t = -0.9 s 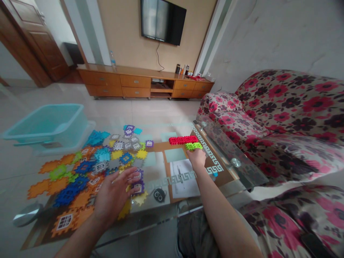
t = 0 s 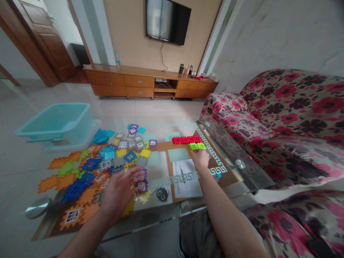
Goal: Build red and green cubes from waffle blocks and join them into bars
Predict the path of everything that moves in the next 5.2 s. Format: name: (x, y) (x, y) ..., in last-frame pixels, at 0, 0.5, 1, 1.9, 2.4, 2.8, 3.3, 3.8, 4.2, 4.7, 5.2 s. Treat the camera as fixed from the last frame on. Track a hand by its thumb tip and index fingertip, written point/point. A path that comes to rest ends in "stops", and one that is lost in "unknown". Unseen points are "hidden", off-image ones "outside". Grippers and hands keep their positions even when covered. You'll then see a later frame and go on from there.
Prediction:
green waffle tile: (66, 168) (66, 168) (66, 168) (66, 168) (74, 168) (81, 159) (142, 175) (148, 178) (155, 169) (156, 172) (155, 173)
left hand: (127, 170)/(142, 168) (132, 171)/(141, 170) (140, 183)/(140, 172) (61, 175)/(61, 164) (74, 172)/(77, 166) (80, 159)/(83, 158) (140, 171)/(139, 172) (145, 178)/(144, 180) (119, 173)/(122, 169) (88, 176)/(90, 166) (118, 180)/(120, 168)
right hand: (192, 151)/(196, 154) (183, 158)/(182, 161) (152, 180)/(149, 175) (152, 184)/(145, 175) (154, 180)/(148, 174) (156, 177)/(149, 170) (148, 176)/(148, 174) (149, 175)/(149, 174) (155, 165)/(158, 170) (155, 169)/(158, 173) (154, 171)/(156, 174)

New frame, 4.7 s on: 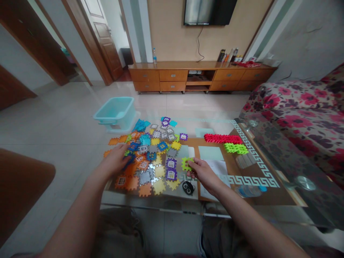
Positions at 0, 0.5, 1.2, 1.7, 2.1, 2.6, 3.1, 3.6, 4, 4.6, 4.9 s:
green waffle tile: (120, 150) (120, 150) (120, 150) (120, 150) hidden hidden hidden hidden (126, 145) (166, 159) (166, 157)
left hand: (132, 155)/(133, 148) (152, 163)/(154, 154) (141, 141)/(143, 139) (153, 163)/(162, 158) (125, 152)/(125, 144) (125, 154)/(124, 148) (124, 147)/(121, 147) (129, 146)/(122, 143) (130, 146)/(129, 141) (166, 156)/(166, 157) (167, 159)/(169, 156)

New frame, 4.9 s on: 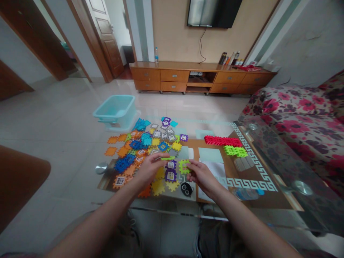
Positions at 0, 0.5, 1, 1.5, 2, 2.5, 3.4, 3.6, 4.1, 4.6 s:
green waffle tile: (184, 167) (184, 166) (184, 165) (180, 167) (180, 169) (179, 171) (177, 177) (178, 176) (179, 176) (178, 174)
green waffle tile: (167, 158) (167, 155) (169, 162) (174, 168) (177, 169) (176, 170) (176, 176) (176, 176) (177, 175) (176, 173)
left hand: (168, 160)/(169, 157) (167, 162)/(162, 149) (169, 159)/(168, 156) (175, 167)/(176, 159) (179, 177)/(182, 161) (179, 178)/(178, 165) (179, 174)/(179, 170) (179, 173)/(179, 170) (179, 176)/(182, 176) (178, 176)/(180, 177)
right hand: (185, 165)/(183, 164) (185, 164)/(185, 162) (186, 164)/(186, 160) (182, 167)/(179, 162) (182, 167)/(182, 165) (182, 167)/(182, 166) (178, 187)/(173, 165) (177, 186)/(173, 168) (180, 185)/(176, 167) (181, 183)/(176, 166)

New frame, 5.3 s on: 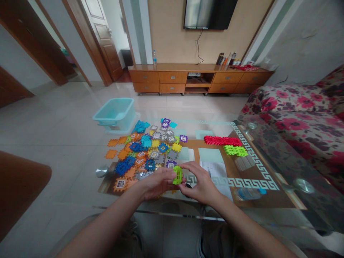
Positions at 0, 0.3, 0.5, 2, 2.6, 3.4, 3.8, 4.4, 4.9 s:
left hand: (176, 176)/(181, 177) (178, 179)/(183, 180) (178, 181)/(183, 181) (179, 184)/(183, 182) (179, 184)/(183, 182) (169, 181)/(175, 169) (139, 155)/(136, 150) (139, 160)/(142, 158) (137, 153)/(139, 155)

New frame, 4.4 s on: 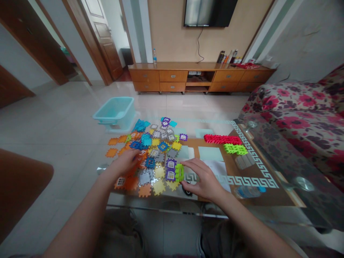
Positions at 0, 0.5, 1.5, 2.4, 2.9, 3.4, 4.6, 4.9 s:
green waffle tile: hidden hidden (132, 150) (131, 147) (160, 162) (169, 165) (169, 164) (173, 170)
left hand: (139, 158)/(143, 156) (137, 151)/(139, 154) (137, 154)/(132, 152) (133, 147)/(132, 147) (160, 160)/(160, 160) (173, 171)/(170, 165) (172, 168)/(173, 163) (174, 168)/(174, 162)

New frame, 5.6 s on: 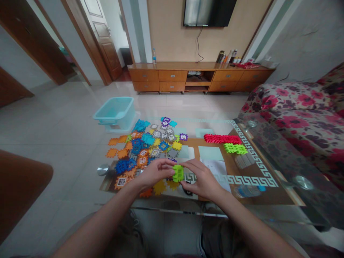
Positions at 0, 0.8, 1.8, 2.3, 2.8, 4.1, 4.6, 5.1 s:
left hand: (176, 173)/(176, 166) (178, 187)/(178, 167) (175, 182)/(178, 165) (174, 182)/(180, 167) (176, 183)/(179, 166) (135, 147)/(133, 143) (135, 147)/(134, 144) (132, 141)/(127, 136)

